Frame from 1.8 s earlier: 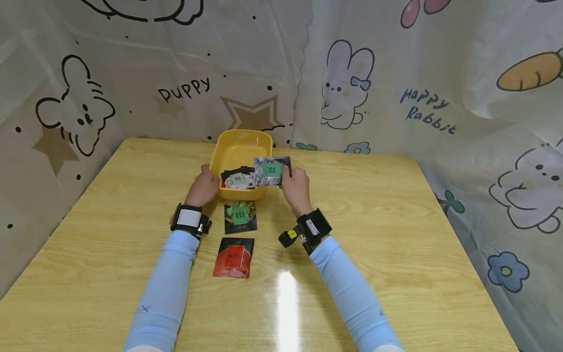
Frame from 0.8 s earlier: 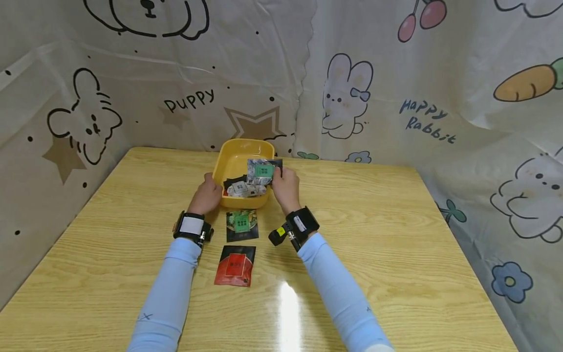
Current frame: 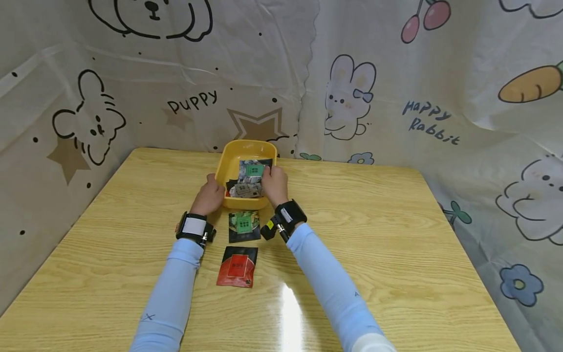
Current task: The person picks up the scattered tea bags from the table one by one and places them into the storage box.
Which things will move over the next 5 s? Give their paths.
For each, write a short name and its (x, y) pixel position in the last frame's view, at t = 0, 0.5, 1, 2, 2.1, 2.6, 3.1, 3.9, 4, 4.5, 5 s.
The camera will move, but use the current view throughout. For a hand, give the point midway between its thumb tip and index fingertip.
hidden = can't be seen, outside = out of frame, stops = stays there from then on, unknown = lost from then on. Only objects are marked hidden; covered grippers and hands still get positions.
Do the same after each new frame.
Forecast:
gray tea bag with green label: (255, 171) (249, 173) (245, 178) (236, 186) stops
red and black tea bag: (238, 267) (238, 267) (238, 267) (238, 267) (238, 267) (238, 267) (237, 264) (238, 253) (238, 251) (241, 233) (245, 216)
right hand: (261, 173) (256, 173) (252, 176) (263, 202) (261, 209) (242, 246) (241, 255) (238, 246) (239, 245) (242, 226) (247, 210)

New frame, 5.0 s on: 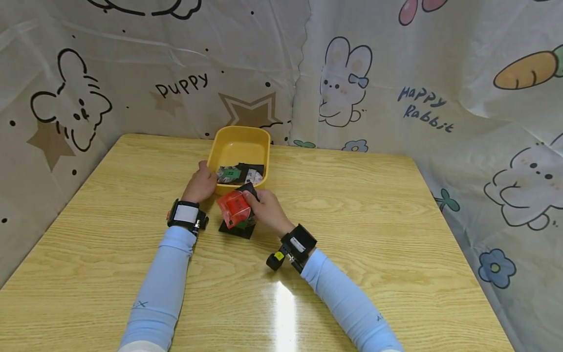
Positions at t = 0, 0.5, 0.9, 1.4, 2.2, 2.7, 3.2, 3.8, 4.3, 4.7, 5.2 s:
red and black tea bag: (238, 205) (247, 192) (250, 183) (250, 174) (247, 165) (245, 163) (241, 163) (236, 166) (230, 172) stops
right hand: (240, 199) (248, 187) (252, 180) (252, 171) (250, 163) (248, 162) (246, 161) (240, 163) (251, 168) (254, 195) (245, 218)

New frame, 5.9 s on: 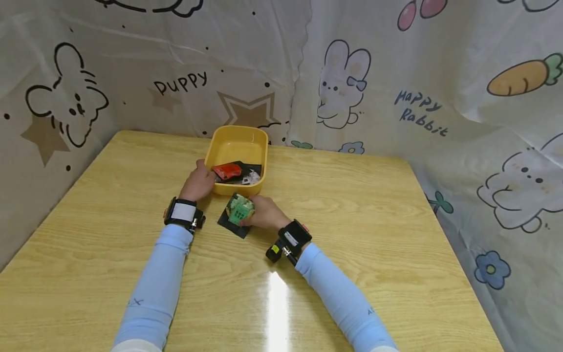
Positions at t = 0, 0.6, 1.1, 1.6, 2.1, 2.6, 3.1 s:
green and black tea bag: (238, 215) (235, 209) (240, 197) (245, 186) (248, 174) (245, 166) (242, 163)
right hand: (237, 211) (237, 198) (247, 190) (251, 180) (255, 170) (256, 164) (253, 160)

